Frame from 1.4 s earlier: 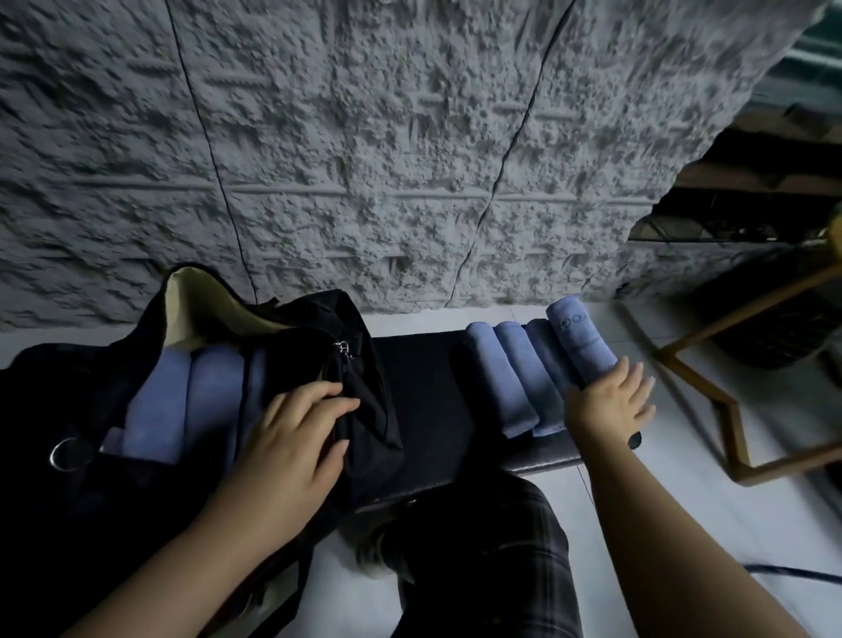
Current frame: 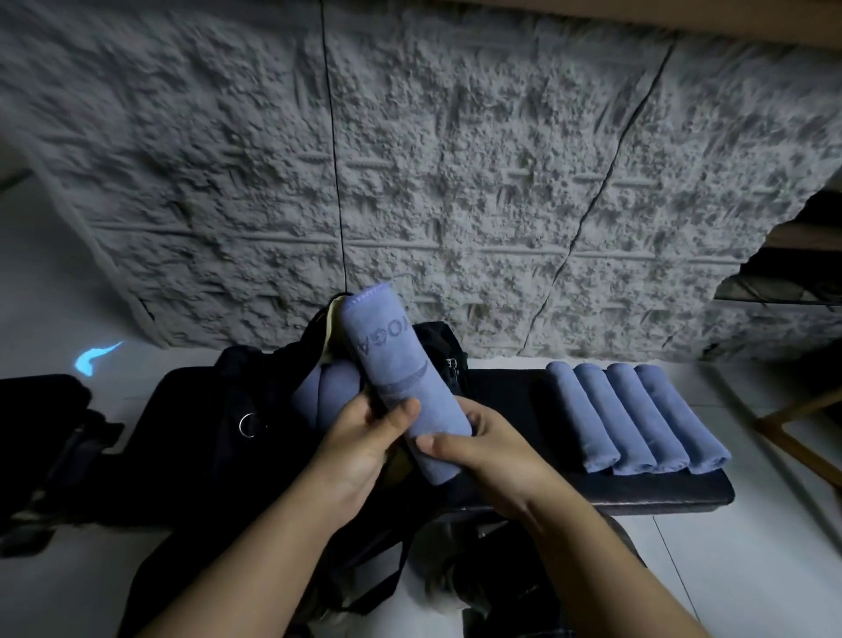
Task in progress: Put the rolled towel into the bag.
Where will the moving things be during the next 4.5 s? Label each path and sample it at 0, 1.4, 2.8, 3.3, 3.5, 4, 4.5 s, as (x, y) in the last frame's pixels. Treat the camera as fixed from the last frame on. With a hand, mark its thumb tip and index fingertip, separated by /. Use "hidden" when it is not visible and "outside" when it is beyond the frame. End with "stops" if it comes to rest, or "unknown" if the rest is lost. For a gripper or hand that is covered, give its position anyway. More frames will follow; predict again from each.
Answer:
rolled blue towel: (581, 416) (581, 416) (581, 416) (575, 406) (572, 410) (540, 415) (532, 401)
rolled blue towel: (614, 417) (614, 417) (614, 417) (603, 397) (599, 396) (574, 402) (564, 391)
black duffel bag: (322, 441) (335, 446) (335, 445) (338, 435) (341, 433) (341, 434) (337, 440)
left hand: (435, 400)/(422, 378) (438, 388)/(440, 394) (503, 413)/(519, 401) (485, 399)/(504, 388) (488, 400)/(508, 388) (488, 394)/(509, 386) (485, 405)/(491, 393)
right hand: (418, 445)/(408, 420) (469, 460)/(451, 443) (561, 431)/(574, 410) (579, 415)/(596, 413) (569, 412)/(588, 409) (525, 424)/(546, 420) (522, 427)/(542, 429)

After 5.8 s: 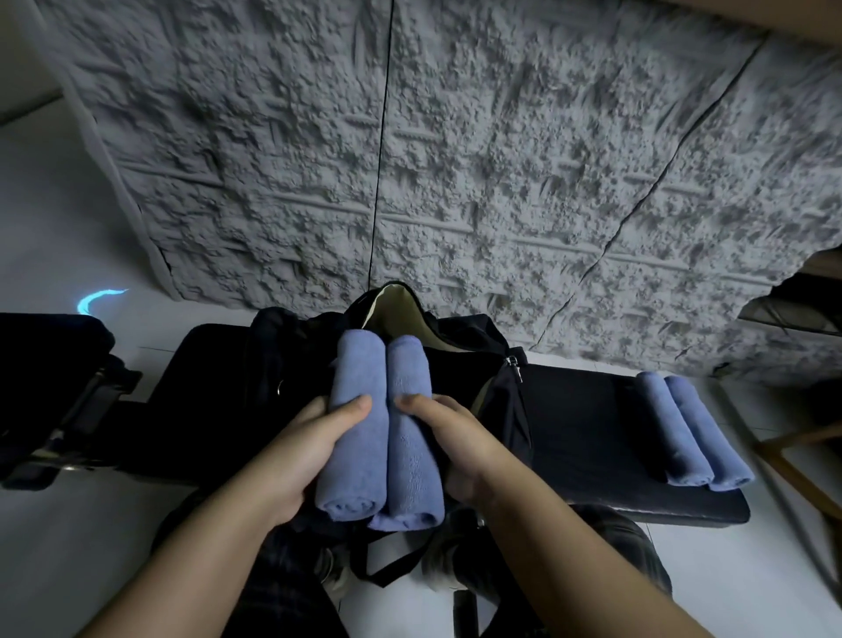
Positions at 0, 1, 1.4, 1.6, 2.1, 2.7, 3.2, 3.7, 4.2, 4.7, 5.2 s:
rolled blue towel: (355, 425) (401, 380) (418, 372) (422, 372) (432, 376) (426, 370) (426, 393) stops
rolled blue towel: (410, 434) (442, 383) (452, 375) (453, 372) (454, 378) (460, 377) (461, 394) stops
rolled blue towel: (674, 429) (674, 429) (674, 429) (674, 429) (674, 429) (674, 429) (674, 429) (666, 414) (662, 424) (611, 444) (573, 373)
rolled blue towel: (709, 433) (709, 433) (709, 433) (709, 433) (709, 433) (709, 433) (709, 433) (709, 433) (705, 423) (657, 428) (623, 357)
black duffel bag: (384, 428) (384, 428) (384, 428) (384, 428) (384, 428) (384, 428) (395, 423) (421, 419) (428, 414) (415, 413) (382, 431)
left hand: (365, 398)/(374, 401) (409, 359)/(422, 373) (424, 363)/(417, 369) (422, 367)/(404, 361) (439, 385)/(420, 352) (431, 414)/(458, 377) (533, 413)/(540, 399) (586, 421)/(595, 406) (590, 416)/(600, 401) (595, 428)/(605, 414) (608, 452)/(538, 376)
right hand: (386, 401)/(397, 408) (431, 357)/(432, 373) (443, 390)/(466, 378) (446, 414)/(458, 372) (466, 420)/(456, 382) (461, 428)/(461, 384) (550, 422)/(548, 395) (662, 444)/(685, 432) (659, 437)/(680, 446) (621, 484)/(635, 461) (579, 436)/(589, 402)

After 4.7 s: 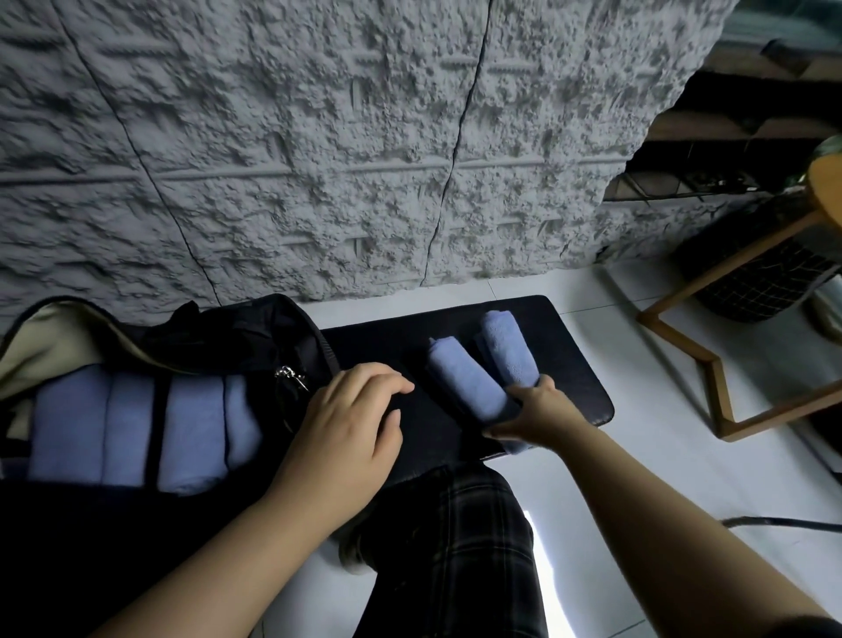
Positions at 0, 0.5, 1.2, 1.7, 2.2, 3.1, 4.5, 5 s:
rolled blue towel: (472, 387) (364, 349) outside outside outside (22, 480) (34, 465) (12, 421)
rolled blue towel: (512, 358) (412, 312) (61, 423) (4, 481) (45, 501) (74, 477) (86, 434) (25, 438)
black duffel bag: (145, 474) (92, 521) (92, 521) (92, 521) (92, 521) (92, 521) (92, 521) (51, 536)
left hand: (395, 412)/(410, 387) (374, 466)/(318, 365) (23, 550)/(67, 467) outside outside/(43, 501) (56, 432)/(66, 453) (66, 521)/(27, 460) outside
right hand: (481, 432)/(498, 397) (378, 428)/(389, 378) (3, 619)/(75, 491) (82, 516)/outside (70, 530)/(84, 463) (77, 477)/(122, 457) (67, 518)/(46, 485) (61, 487)/(117, 469)

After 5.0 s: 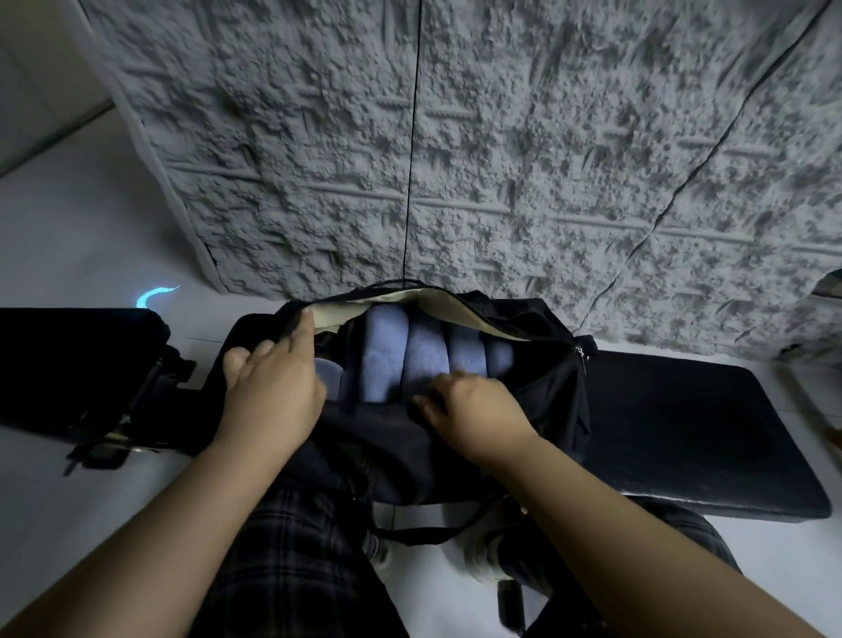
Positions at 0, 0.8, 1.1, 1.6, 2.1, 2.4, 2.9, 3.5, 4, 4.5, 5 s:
black duffel bag: (414, 414) (421, 402) (419, 400) (419, 402) (420, 404) (416, 400) (413, 404) (403, 391) (408, 394) (397, 391) (395, 392)
black bottle: (330, 368) (315, 350) (313, 351) (322, 336) (318, 348) (310, 348) (316, 339) hidden hidden hidden hidden
left hand: (307, 383)/(302, 314) (287, 357)/(308, 291) (286, 362)/(308, 295) (290, 359)/(306, 294) (291, 356)/(308, 294) (289, 348)/(303, 290) (288, 357)/(280, 313) (315, 365)/(332, 356) (514, 381)/(526, 389) (548, 395)/(573, 384) (597, 356)/(576, 345)
right hand: (414, 388)/(430, 390) (298, 376)/(331, 321) (297, 376)/(329, 332) (301, 364)/(340, 329) (294, 379)/(328, 324) (304, 377)/(325, 320) (318, 366)/(334, 379) (399, 347)/(417, 359) (576, 339)/(584, 335) (574, 333)/(570, 363) (596, 341)/(604, 363)

